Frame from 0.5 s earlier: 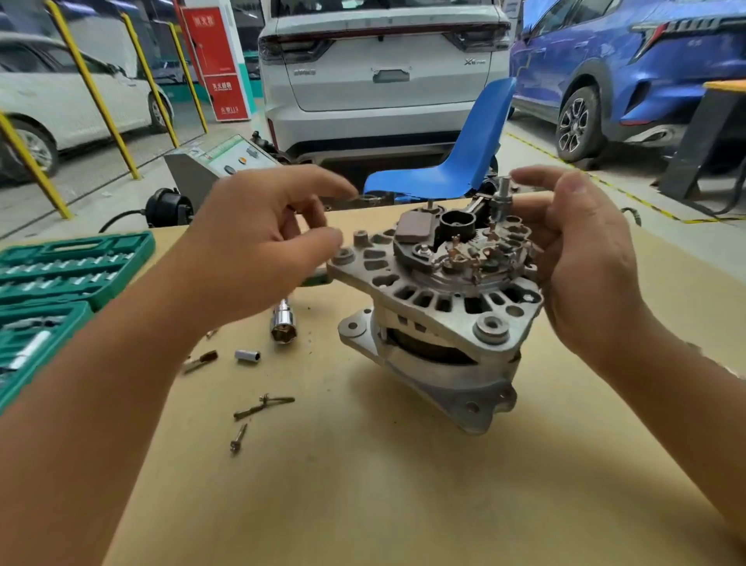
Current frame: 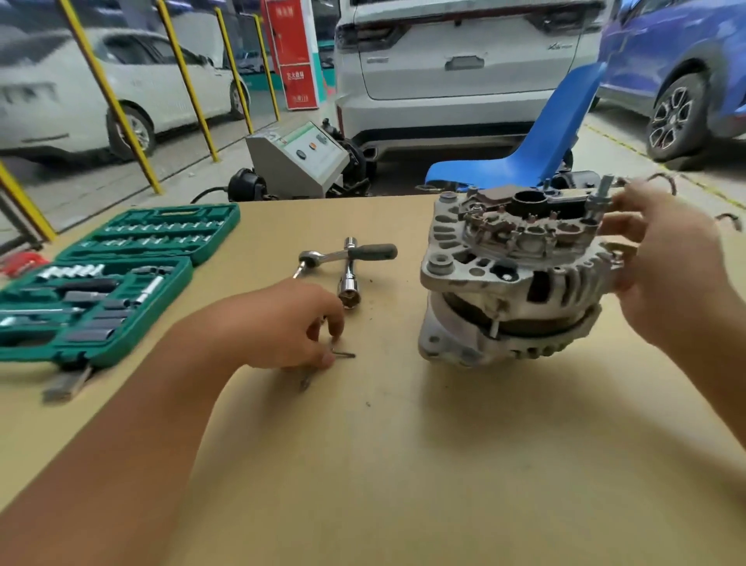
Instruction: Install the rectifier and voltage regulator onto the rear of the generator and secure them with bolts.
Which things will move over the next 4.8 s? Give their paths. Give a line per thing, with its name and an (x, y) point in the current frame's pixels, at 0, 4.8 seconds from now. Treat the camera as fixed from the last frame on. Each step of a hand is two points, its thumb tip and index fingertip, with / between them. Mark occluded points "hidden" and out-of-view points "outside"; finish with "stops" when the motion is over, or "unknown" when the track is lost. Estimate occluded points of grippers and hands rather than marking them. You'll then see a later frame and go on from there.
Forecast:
left hand: (339, 360)/(344, 338) (572, 194)/(598, 164)
right hand: (626, 186)/(592, 210) (570, 238)/(572, 218)

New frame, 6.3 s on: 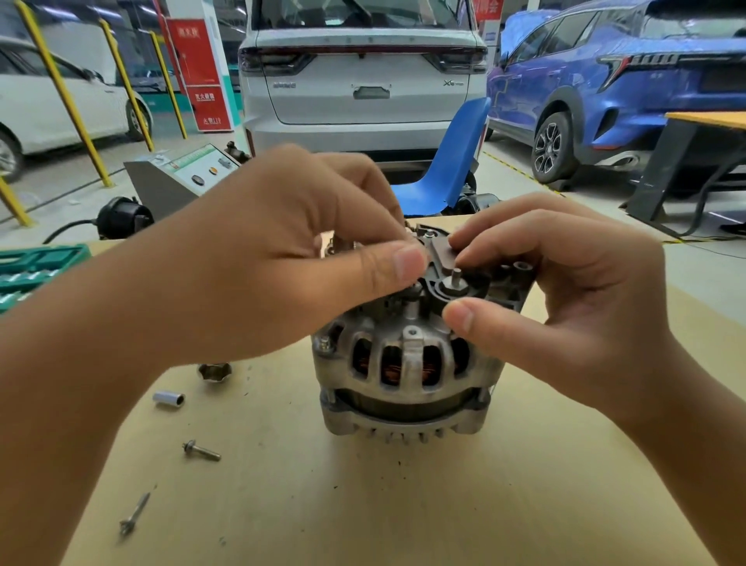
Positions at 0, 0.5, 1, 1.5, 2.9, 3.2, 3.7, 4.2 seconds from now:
silver alternator: (410, 344) (412, 345) (406, 344) (406, 345) (411, 336) (415, 333) (412, 327) (408, 329)
slim bolt with washer: (134, 515) (134, 515) (134, 515) (134, 515) hidden hidden (355, 204) (380, 250)
left hand: (426, 258)/(438, 254) (423, 333)/(401, 261) (399, 313)/(418, 251) (394, 319)/(427, 276) (145, 470)/(179, 453) (202, 348)/(236, 357) (396, 147)/(365, 171) (386, 237)/(373, 249)
right hand: (457, 297)/(461, 265) (455, 301)/(460, 265) (454, 287)/(464, 251) (454, 300)/(459, 259) (630, 165)/(537, 229) (584, 200)/(526, 235) (550, 207)/(503, 219) (512, 230)/(485, 215)

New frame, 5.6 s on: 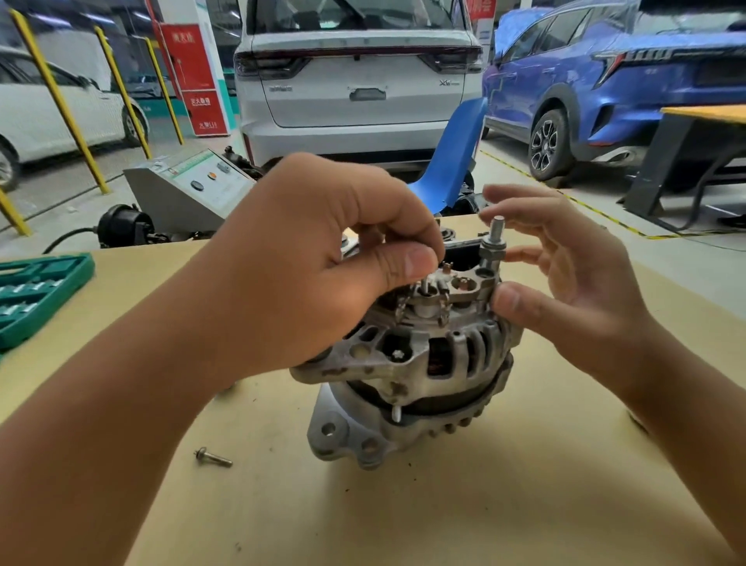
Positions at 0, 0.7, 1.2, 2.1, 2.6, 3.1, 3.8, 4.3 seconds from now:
silver alternator: (420, 350) (423, 355) (422, 353) (422, 360) (413, 342) (421, 333) (416, 341) (419, 343)
short flanged bolt: (213, 457) (213, 457) (213, 457) (213, 457) (213, 457) (222, 457) (425, 256) (427, 282)
left hand: (487, 288)/(440, 288) (466, 315)/(422, 293) (457, 332)/(452, 301) (445, 308)/(437, 298) (327, 283)/(363, 265) (227, 462)/(224, 453) (435, 236)/(417, 211) (448, 242)/(443, 233)
right hand: (496, 279)/(484, 212) (482, 294)/(466, 231) (482, 293)/(468, 229) (475, 284)/(465, 222) (481, 285)/(465, 219) (530, 244)/(496, 205) (540, 229)/(524, 213) (525, 236)/(501, 229)

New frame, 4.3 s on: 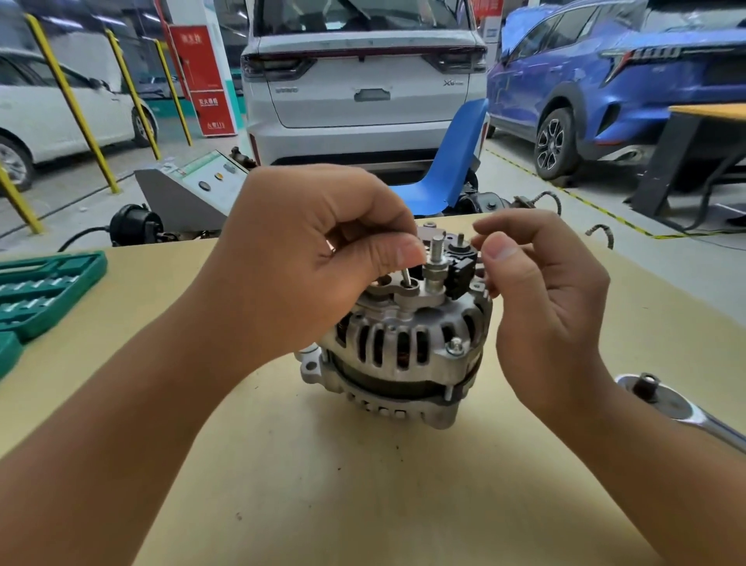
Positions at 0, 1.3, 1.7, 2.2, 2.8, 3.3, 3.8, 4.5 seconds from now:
small green-handled ratchet: hidden hidden hidden hidden hidden hidden (227, 311) (187, 287)
chrome socket with extension bar: (208, 364) (208, 364) (208, 364) (208, 364) (208, 364) (208, 364) (208, 364) (165, 297)
left hand: (424, 241)/(419, 233) (399, 263)/(415, 252) (404, 286)/(419, 276) (413, 270)/(427, 268) (418, 325)/(407, 301) (382, 276)/(409, 225) (256, 332)/(236, 333) (227, 298)/(220, 289)
right hand: (498, 236)/(477, 229) (508, 226)/(485, 231) (506, 226)/(485, 231) (505, 229)/(484, 233) (501, 228)/(486, 233) (485, 239)/(462, 247) (496, 231)/(478, 241) (491, 235)/(476, 238)

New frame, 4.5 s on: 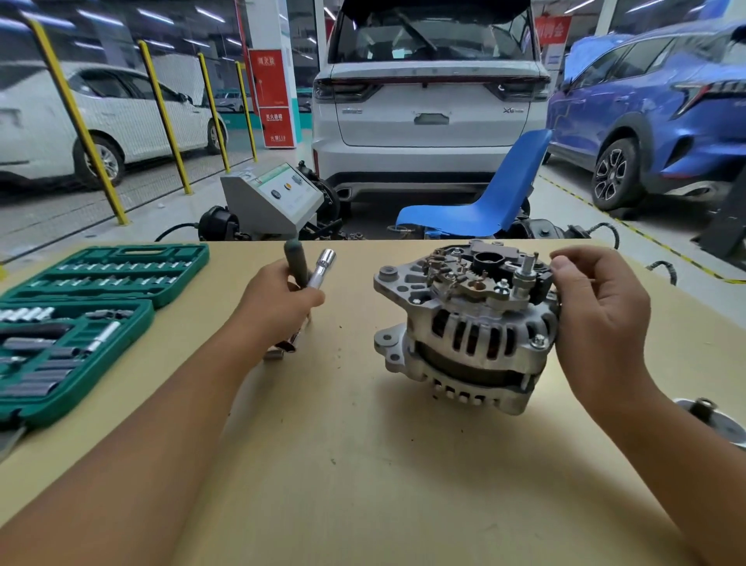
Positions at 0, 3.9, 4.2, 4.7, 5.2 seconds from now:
small green-handled ratchet: (298, 278) (509, 174) (532, 184) (525, 169) (531, 176)
left hand: (320, 291)/(315, 283) (524, 226)/(504, 241) (521, 230)/(511, 231) (520, 236)/(512, 238) (514, 223)/(509, 235)
right hand: (565, 257)/(552, 259) (504, 180)/(470, 175) (528, 196)/(495, 176) (543, 168)/(496, 170) (517, 190)/(527, 170)

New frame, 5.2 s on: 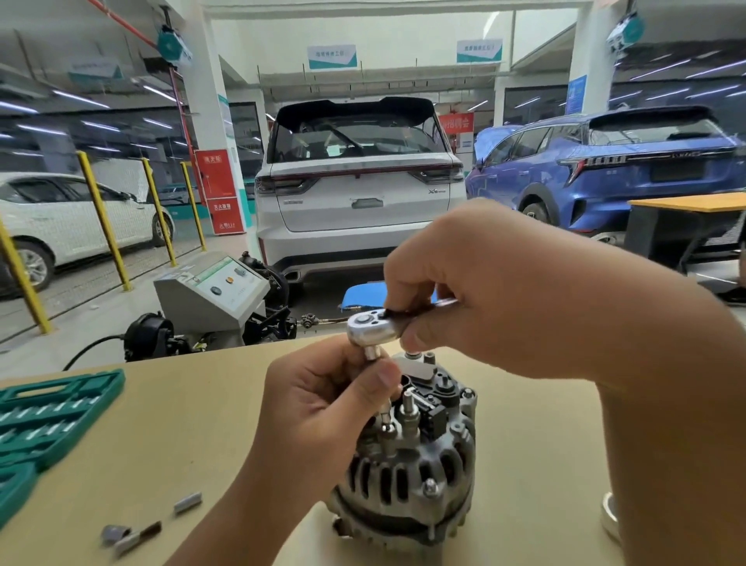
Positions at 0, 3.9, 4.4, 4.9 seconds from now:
left hand: (394, 368)/(396, 374) (398, 370)/(394, 364) (402, 373)/(394, 356) (398, 378)/(391, 377)

